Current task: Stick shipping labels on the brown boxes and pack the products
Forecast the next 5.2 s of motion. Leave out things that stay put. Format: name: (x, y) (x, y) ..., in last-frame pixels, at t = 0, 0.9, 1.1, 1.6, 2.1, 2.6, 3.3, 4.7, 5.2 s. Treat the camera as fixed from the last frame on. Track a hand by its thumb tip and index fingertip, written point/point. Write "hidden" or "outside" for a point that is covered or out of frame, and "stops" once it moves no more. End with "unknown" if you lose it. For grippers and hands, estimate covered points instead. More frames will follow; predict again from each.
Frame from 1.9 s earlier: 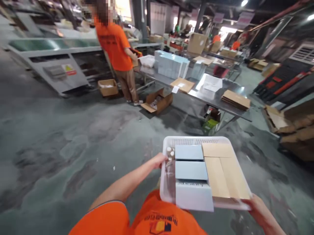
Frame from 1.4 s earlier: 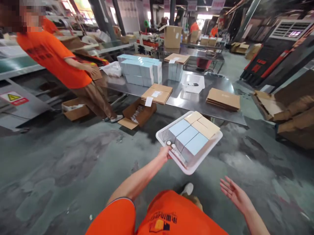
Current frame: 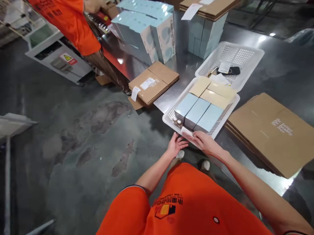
white shipping label strip with order slip: (187, 133) outside outside (298, 213) outside outside outside outside outside
left hand: (178, 133)/(184, 135) (246, 228)/(243, 224) outside outside/(281, 208) outside/(309, 187) outside (308, 228)/(304, 224) outside outside
right hand: (195, 137)/(193, 139) outside/(266, 232) outside (296, 85)/(288, 78) outside outside/(307, 170) outside outside/(300, 201) outside

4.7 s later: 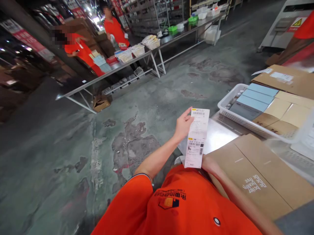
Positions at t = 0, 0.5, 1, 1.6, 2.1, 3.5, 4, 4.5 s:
white shipping label strip with order slip: (197, 136) (198, 134) (210, 139) (194, 164) (193, 165) (202, 169) (197, 173) (199, 161)
flat brown box with white slogan: (260, 180) (260, 180) (260, 180) (260, 180) (260, 180) (260, 180) (281, 207) (288, 110)
white shipping label sticker: hidden hidden hidden hidden hidden (235, 177) (254, 201) (276, 111)
left hand: (196, 117)/(192, 107) (195, 122)/(191, 115) (189, 152)/(187, 154) (201, 157)/(201, 161) (198, 157)/(201, 160) (210, 170)/(205, 172) (204, 166)/(198, 169) (206, 153)/(201, 154)
right hand: (192, 153)/(194, 153) (198, 139)/(196, 140) (218, 136)/(217, 127) (203, 151)/(202, 150) unknown

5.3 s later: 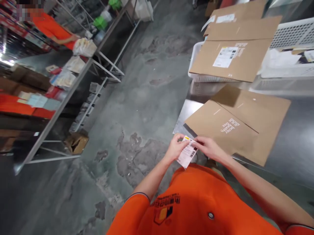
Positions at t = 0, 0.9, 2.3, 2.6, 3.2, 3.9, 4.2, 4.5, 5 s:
white shipping label strip with order slip: (187, 152) (184, 132) (187, 146) (198, 145) (224, 154) (200, 151) (211, 146) (230, 162) (163, 121)
flat brown box with white slogan: (231, 123) (231, 123) hidden (220, 56) (220, 56) (220, 56) (220, 56) (220, 56) hidden
flat brown box with beauty logo: hidden hidden (245, 124) (245, 124) (245, 124) (245, 124) (245, 125) (295, 144) hidden
white shipping label sticker: hidden (218, 126) hidden (215, 60) (215, 60) (215, 60) (215, 60) (215, 60) hidden
white shipping label sticker: hidden hidden hidden hidden hidden (233, 132) (234, 132) (281, 152) hidden
left hand: (191, 141)/(186, 139) (184, 134)/(183, 136) (187, 143)/(187, 140) (200, 145)/(199, 137) (227, 147)/(221, 154) (201, 144)/(203, 137) (209, 143)/(212, 142) (227, 158)/(232, 156) (164, 111)/(167, 123)
right hand: (193, 141)/(193, 143) (210, 123)/(219, 116) unknown

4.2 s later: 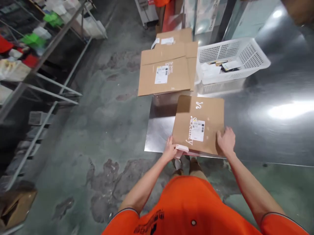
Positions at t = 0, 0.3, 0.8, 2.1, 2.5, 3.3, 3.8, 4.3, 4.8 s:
white shipping label strip with order slip: (181, 150) (193, 164) (107, 152) outside outside (300, 107) (304, 119) (269, 97) (209, 117)
flat brown box with beauty logo: (199, 125) (228, 133) hidden (176, 73) stops
white shipping label sticker: (197, 130) (227, 139) hidden (170, 77) stops
white label backing scrap: hidden hidden hidden hidden hidden hidden outside (304, 116) hidden
left hand: (178, 149)/(181, 147) (190, 160)/(194, 156) (107, 140)/(117, 150) outside/(311, 121) outside (288, 103)/(275, 102) (296, 112)/(284, 117) (268, 101)/(261, 104) (207, 119)/(205, 120)
right hand: (214, 130)/(218, 126) (257, 151)/(256, 148) unknown

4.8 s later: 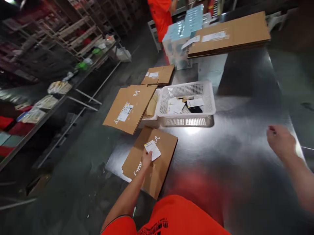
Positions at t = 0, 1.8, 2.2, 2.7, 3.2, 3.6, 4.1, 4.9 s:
black and white pen: hidden (155, 118) (156, 142) (158, 143) (158, 143) (160, 141) (160, 143) (161, 137)
left hand: (153, 151)/(151, 152) (156, 153)/(151, 145) (157, 153)/(153, 146) stops
right hand: (249, 123)/(246, 119) (152, 128)/(152, 122) (149, 143)/(151, 141) (152, 144)/(154, 144) (152, 144)/(154, 144) (153, 142)/(155, 142) (153, 143)/(155, 143) (154, 137)/(157, 136)

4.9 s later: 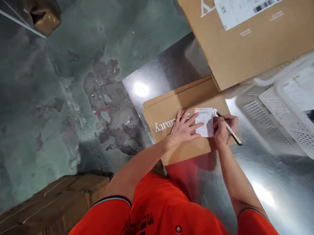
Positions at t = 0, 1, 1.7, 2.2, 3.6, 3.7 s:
white shipping label strip with order slip: (204, 122) (203, 123) (199, 117) (178, 106) (182, 37) (180, 38)
black and white pen: (229, 129) (230, 146) (285, 161) (266, 131) (210, 39) (199, 47)
left hand: (200, 135)/(203, 124) (192, 128)/(200, 125) (175, 116)/(187, 119) (156, 117)/(177, 106) (189, 33)/(194, 32) (189, 33)/(194, 32)
right hand: (219, 118)/(222, 118) (229, 131)/(224, 133) (249, 116)/(235, 123) (213, 97)/(208, 112) (212, 17)/(211, 23) (205, 21)/(200, 30)

